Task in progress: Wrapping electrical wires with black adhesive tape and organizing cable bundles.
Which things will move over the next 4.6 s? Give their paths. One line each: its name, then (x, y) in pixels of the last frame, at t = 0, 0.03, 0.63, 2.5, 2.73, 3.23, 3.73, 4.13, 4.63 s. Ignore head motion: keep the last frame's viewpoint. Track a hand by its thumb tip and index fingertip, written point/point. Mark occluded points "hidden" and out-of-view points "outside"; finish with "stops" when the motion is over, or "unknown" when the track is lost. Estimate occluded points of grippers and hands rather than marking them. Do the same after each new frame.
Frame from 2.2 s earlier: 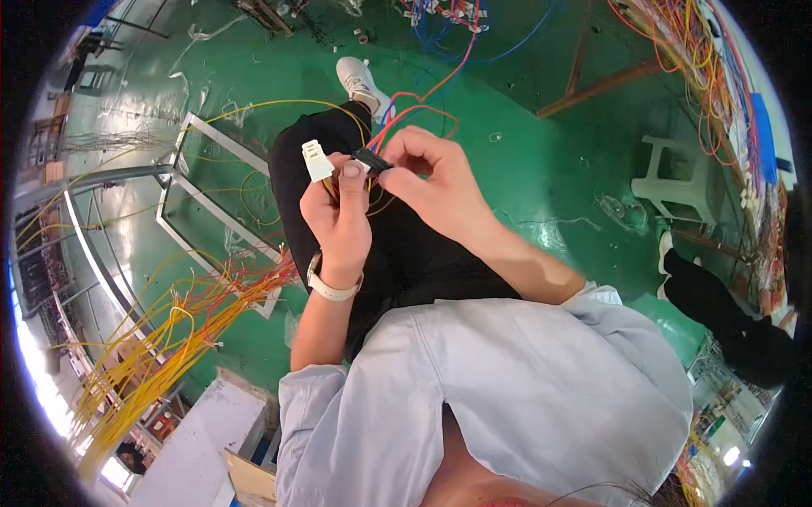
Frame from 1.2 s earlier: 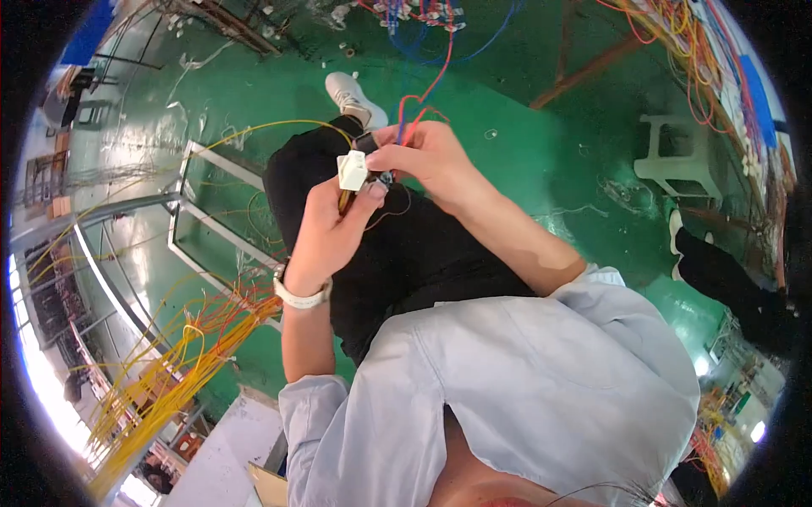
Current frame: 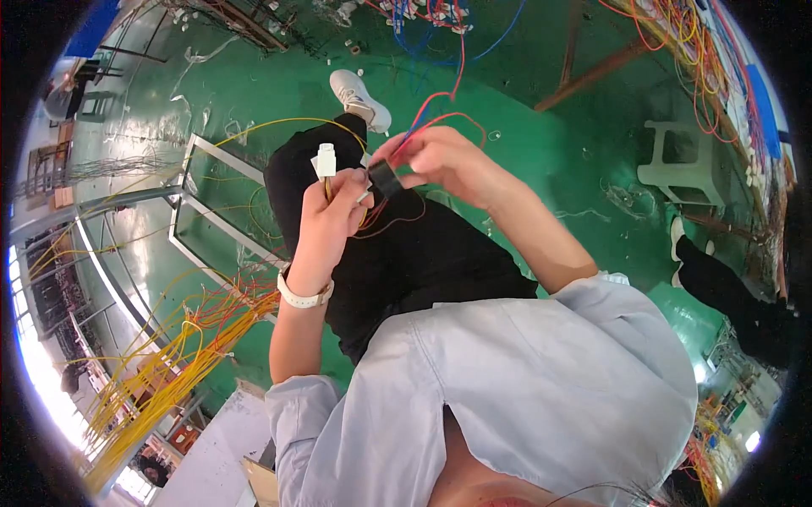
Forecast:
multicolored wire harness with white connectors: (362, 193) (365, 192) (346, 200) (375, 203) (370, 210) (362, 206) (363, 192) (376, 203) (367, 209)
black adhesive tape roll: (384, 179) (390, 180) (341, 161) (414, 194) (399, 195) (399, 193) (383, 197) (384, 170) (392, 208)
left hand: (360, 172)/(368, 189) (361, 171)/(370, 189) (334, 184)/(345, 199) (365, 203)/(380, 219) (347, 215)/(366, 228) (345, 216)/(358, 227) (365, 205)/(360, 198) (372, 209)/(379, 229) (359, 210)/(370, 230)
right hand: (393, 173)/(374, 158) (393, 178)/(376, 164) (389, 163)/(366, 157) (420, 189)/(386, 180) (411, 208)/(378, 175) (419, 176)/(379, 171) (404, 209)/(368, 168) (397, 186)/(367, 142) (402, 202)/(387, 189)

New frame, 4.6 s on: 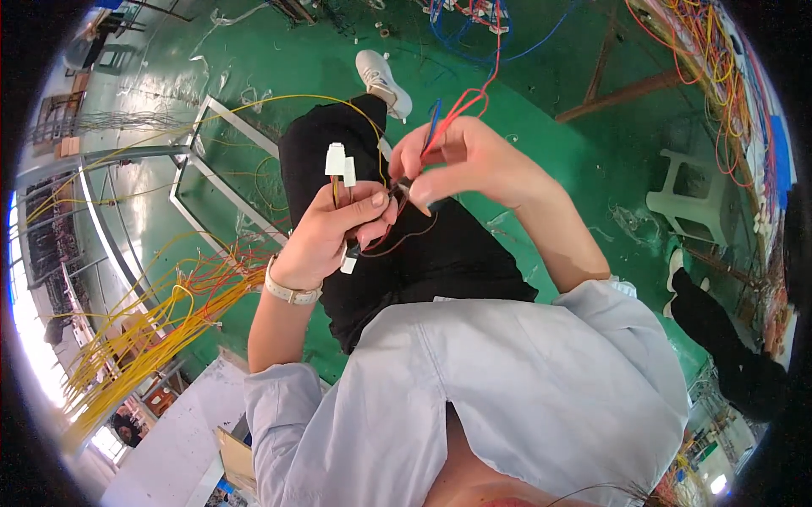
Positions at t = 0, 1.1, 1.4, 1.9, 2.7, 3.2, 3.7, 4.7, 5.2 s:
multicolored wire harness with white connectors: (390, 194) (390, 182) (404, 198) (393, 194) (388, 190) (414, 180) (397, 166) (409, 171) (198, 241)
black adhesive tape roll: (416, 196) (410, 188) (417, 154) (429, 198) (424, 157) (447, 189) (443, 163) (430, 168) hidden
left hand: (381, 193)/(390, 215) (391, 191)/(393, 195) (400, 206)/(405, 239) (383, 188)/(392, 224) (374, 192)/(380, 231) (412, 189)/(415, 190) (385, 157)/(391, 187) (396, 166)/(398, 195) (198, 264)/(203, 259)
right hand: (428, 192)/(414, 176) (418, 211)/(394, 165) (417, 182)/(402, 143) (417, 178)/(398, 157) (477, 126)/(402, 146) (446, 164)/(433, 152) (466, 175)/(426, 147) (440, 162)/(431, 170) (606, 102)/(602, 106)

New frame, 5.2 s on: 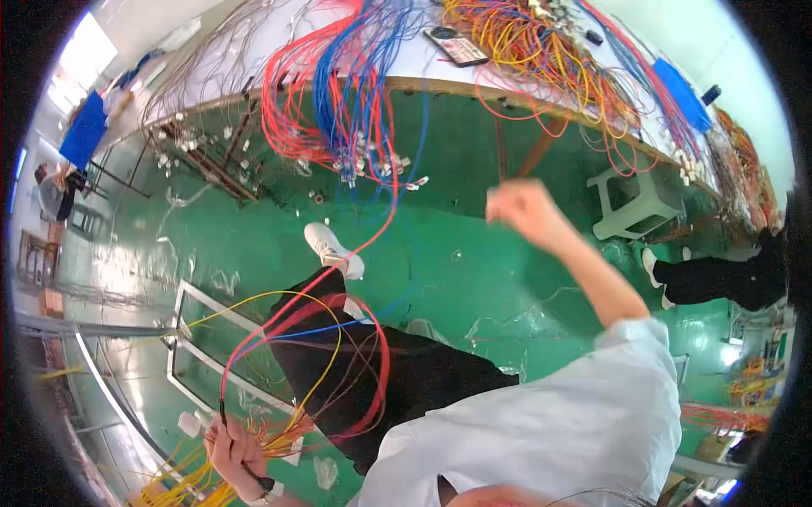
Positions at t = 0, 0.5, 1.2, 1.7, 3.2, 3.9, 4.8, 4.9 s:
multicolored wire harness with white connectors: (226, 412) (308, 403) (317, 415) (351, 444) (276, 395) (389, 371) (378, 416) (379, 418)
left hand: (231, 429)/(233, 424) (296, 409)/(316, 421) (272, 425)/(298, 426) (316, 425)/(334, 435) (227, 395)/(232, 396) (398, 378)/(419, 371) (377, 407)/(397, 411) (382, 411)/(404, 413)
right hand: (485, 209)/(486, 212) (361, 141)/(350, 116) (356, 345)/(363, 334) (433, 197)/(424, 206) (570, 301)/(574, 304) (340, 319)/(330, 321) (168, 313)/(170, 270) (152, 311)/(160, 317)

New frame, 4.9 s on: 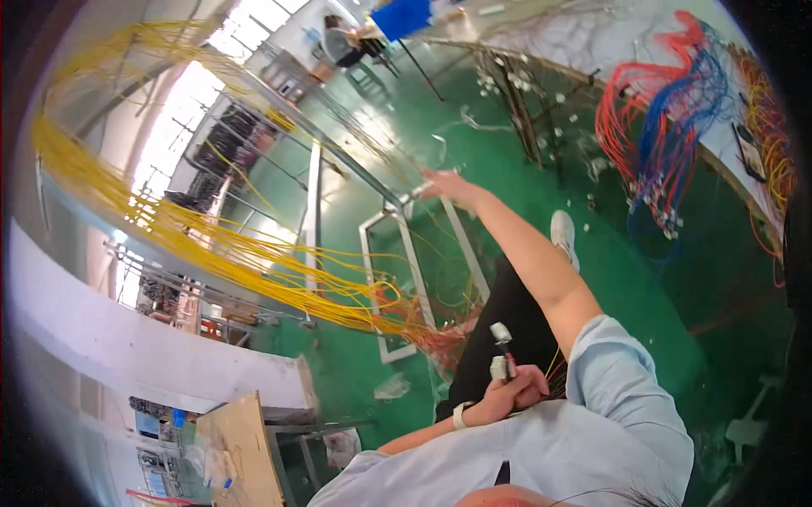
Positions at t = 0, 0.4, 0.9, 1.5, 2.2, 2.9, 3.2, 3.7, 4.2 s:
multicolored wire harness with white connectors: (520, 374) (458, 268) (492, 280) (468, 293) (530, 266) (540, 314) (552, 317) (543, 308) (536, 304)
left hand: (530, 370)/(537, 388) (410, 224)/(423, 204) (479, 262)/(484, 272) (429, 254)/(440, 235) (531, 232)/(536, 227) (537, 284)/(557, 294) (555, 290)/(564, 301) (552, 299)/(551, 297) (539, 291)/(547, 286)
right hand: (421, 171)/(417, 181) (516, 269)/(521, 288) (449, 212)/(439, 187) (533, 278)/(531, 284) (515, 215)/(510, 175) (558, 285)/(552, 282) (570, 289)/(565, 288) (556, 302)/(558, 287) (553, 293)/(551, 290)

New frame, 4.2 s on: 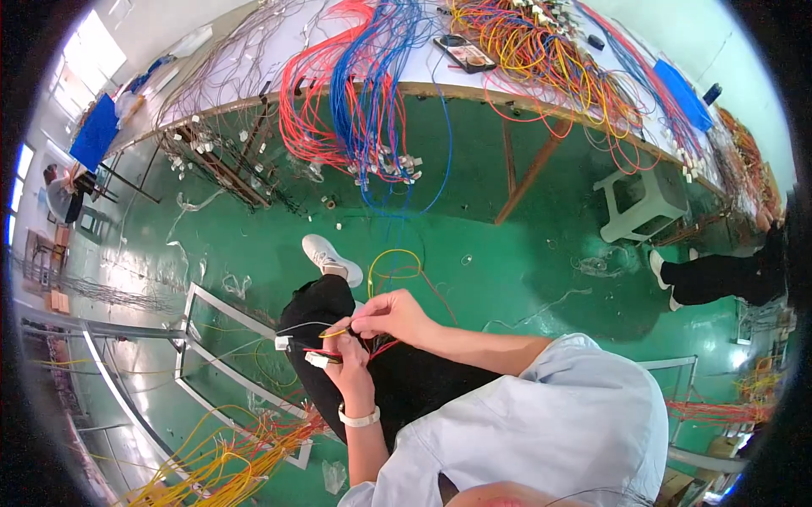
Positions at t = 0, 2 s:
multicolored wire harness with white connectors: (353, 345) (334, 379)
left hand: (346, 333)/(349, 322) (315, 359)/(326, 369)
right hand: (359, 323)/(355, 321) (429, 124)/(435, 123)

